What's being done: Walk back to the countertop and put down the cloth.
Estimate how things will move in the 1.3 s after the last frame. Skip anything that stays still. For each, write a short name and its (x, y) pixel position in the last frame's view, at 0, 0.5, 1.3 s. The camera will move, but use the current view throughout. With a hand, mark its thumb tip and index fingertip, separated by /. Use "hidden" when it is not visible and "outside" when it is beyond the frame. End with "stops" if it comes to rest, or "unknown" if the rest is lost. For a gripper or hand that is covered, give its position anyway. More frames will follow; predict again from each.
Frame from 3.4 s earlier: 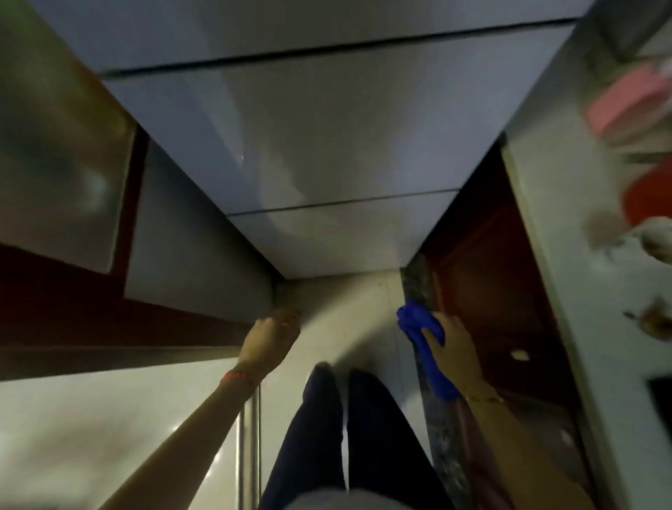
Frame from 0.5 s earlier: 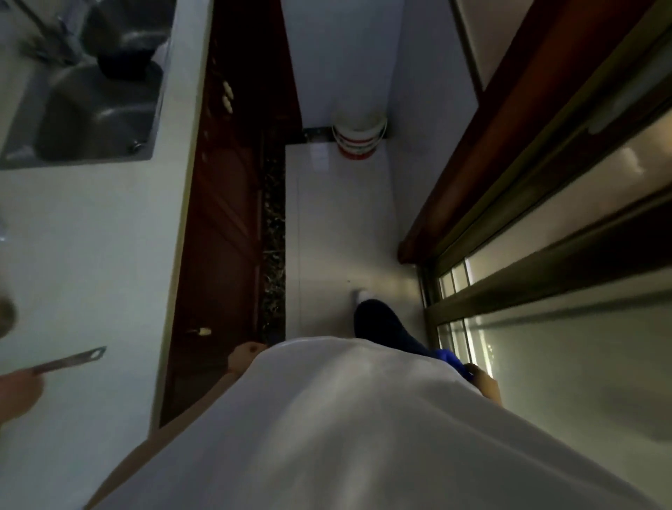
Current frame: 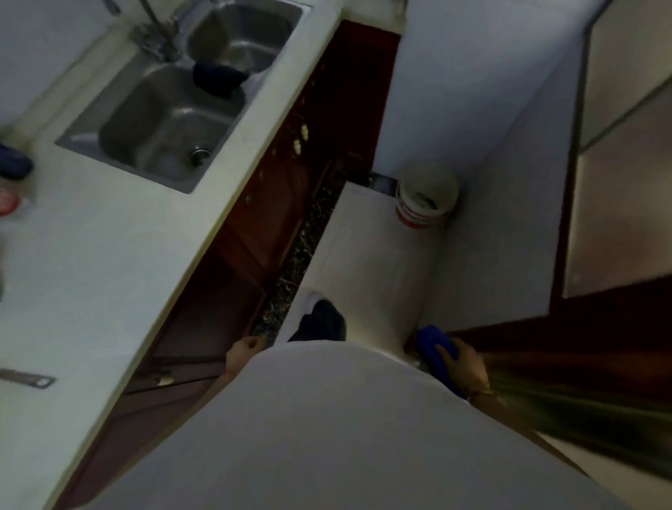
blue cloth: (437, 352) (385, 215) (185, 139)
right hand: (438, 346)/(447, 345) (388, 212)/(395, 213) (173, 133)/(162, 130)

